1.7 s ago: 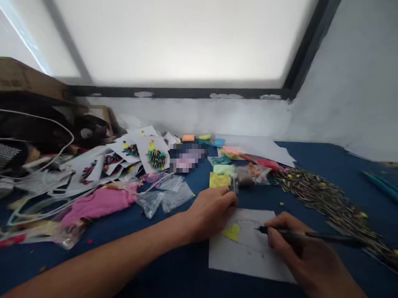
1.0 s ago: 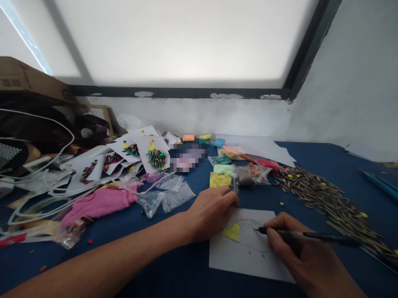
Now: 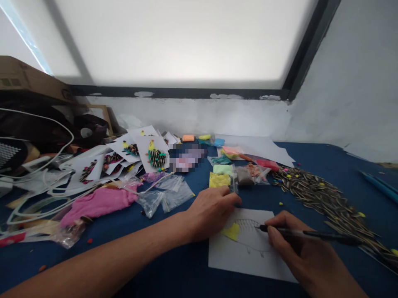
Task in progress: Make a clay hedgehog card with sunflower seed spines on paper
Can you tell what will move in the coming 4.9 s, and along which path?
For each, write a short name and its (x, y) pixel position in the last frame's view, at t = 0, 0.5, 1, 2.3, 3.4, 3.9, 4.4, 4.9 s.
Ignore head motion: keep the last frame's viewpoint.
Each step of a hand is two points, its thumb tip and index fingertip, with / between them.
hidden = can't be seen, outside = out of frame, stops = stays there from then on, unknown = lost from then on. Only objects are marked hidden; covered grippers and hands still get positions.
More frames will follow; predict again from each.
black pen: (309, 234) (315, 230) (311, 232) (311, 235) (313, 236) (315, 236) stops
left hand: (231, 205)/(239, 205) (233, 207)/(243, 210) stops
right hand: (266, 227)/(265, 236) (270, 223)/(272, 235) (266, 228)/(269, 236) (266, 228)/(266, 237) (269, 227)/(270, 238) (270, 229)/(273, 241) (271, 225)/(273, 236) (272, 227)/(275, 239)

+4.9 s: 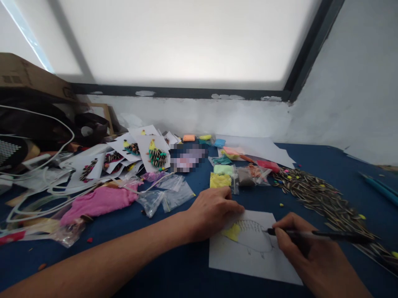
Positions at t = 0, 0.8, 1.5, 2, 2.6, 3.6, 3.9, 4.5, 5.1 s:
black pen: (318, 236) (324, 237) (322, 238) (310, 251) (294, 241) (292, 244) (299, 243) (295, 243) (302, 243)
right hand: (273, 229)/(276, 240) (276, 228)/(277, 239) (276, 230)/(278, 242) (262, 237)/(259, 243) (256, 231)/(253, 239) (255, 235)/(253, 243) (260, 232)/(258, 241) (257, 233)/(257, 241) (263, 231)/(262, 242)

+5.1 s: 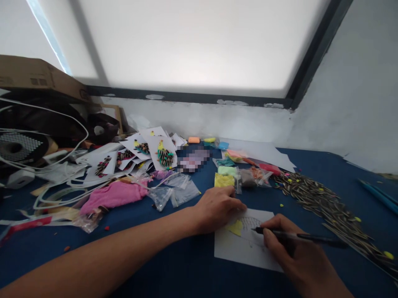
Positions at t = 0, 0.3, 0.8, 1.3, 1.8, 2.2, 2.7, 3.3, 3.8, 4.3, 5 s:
black pen: (300, 237) (297, 236) (302, 238) (301, 236) (304, 237) (309, 237) (308, 237) (315, 235) (312, 239) (313, 240) (315, 237)
right hand: (265, 226)/(263, 237) (261, 229)/(260, 236) (266, 229)/(265, 237) (266, 229)/(264, 236) (268, 230)/(266, 239) (270, 227)/(270, 238) (269, 225)/(270, 238) (273, 228)/(276, 238) (273, 228)/(273, 238) (271, 232)/(273, 243) (274, 229)/(276, 239)

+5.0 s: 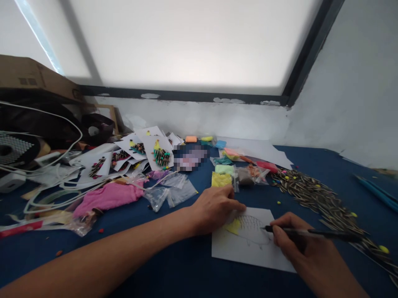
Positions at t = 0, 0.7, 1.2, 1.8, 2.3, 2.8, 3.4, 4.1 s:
black pen: (312, 233) (317, 232) (314, 231) (323, 233) (326, 240) (307, 237) (291, 224) (292, 229)
white hedgehog card with yellow clay head: (249, 238) (249, 238) (249, 238) (249, 238) (250, 236) (249, 228) stops
left hand: (235, 207)/(247, 209) (234, 206)/(246, 209) (235, 207)/(246, 210) (235, 207)/(245, 209) (231, 202)/(239, 201) (233, 199)/(240, 195) (234, 202)/(236, 203) (235, 204)/(241, 205)
right hand: (271, 226)/(273, 237) (273, 227)/(276, 238) (272, 226)/(275, 238) (276, 225)/(278, 238) (278, 226)/(277, 234) (266, 228)/(265, 236) (260, 221)/(256, 232) (262, 222)/(256, 230)

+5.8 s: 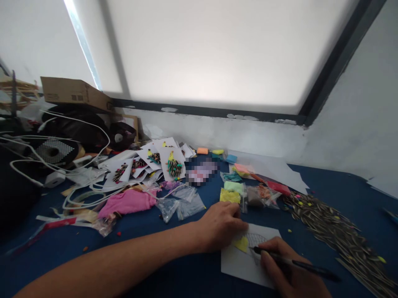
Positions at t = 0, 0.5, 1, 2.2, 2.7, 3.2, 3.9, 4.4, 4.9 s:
black pen: (295, 264) (295, 265) (299, 264) (306, 266) (303, 266) (309, 264) (305, 265) (309, 264) (316, 261)
right hand: (261, 252)/(257, 256) (263, 252)/(259, 259) (266, 248)/(262, 256) (272, 251)/(268, 258) (269, 251)/(266, 257) (273, 250)/(269, 259) (272, 250)/(268, 258) (269, 253)/(270, 261) (276, 248)/(275, 257)

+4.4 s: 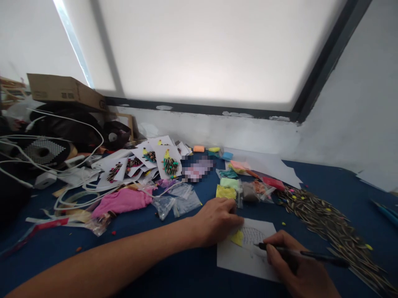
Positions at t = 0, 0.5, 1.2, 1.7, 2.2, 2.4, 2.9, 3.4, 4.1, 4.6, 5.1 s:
black pen: (302, 254) (308, 251) (299, 251) (300, 253) (308, 251) (305, 252) (304, 252) (310, 252) (311, 255) (311, 255) (316, 258)
right hand: (264, 246)/(266, 253) (271, 240)/(270, 249) (266, 242)/(265, 248) (266, 241)/(265, 248) (269, 243)/(268, 251) (269, 243)/(268, 250) (270, 240)/(269, 248) (271, 242)/(271, 250) (272, 244)/(272, 249) (274, 243)/(273, 249) (274, 245)/(273, 252)

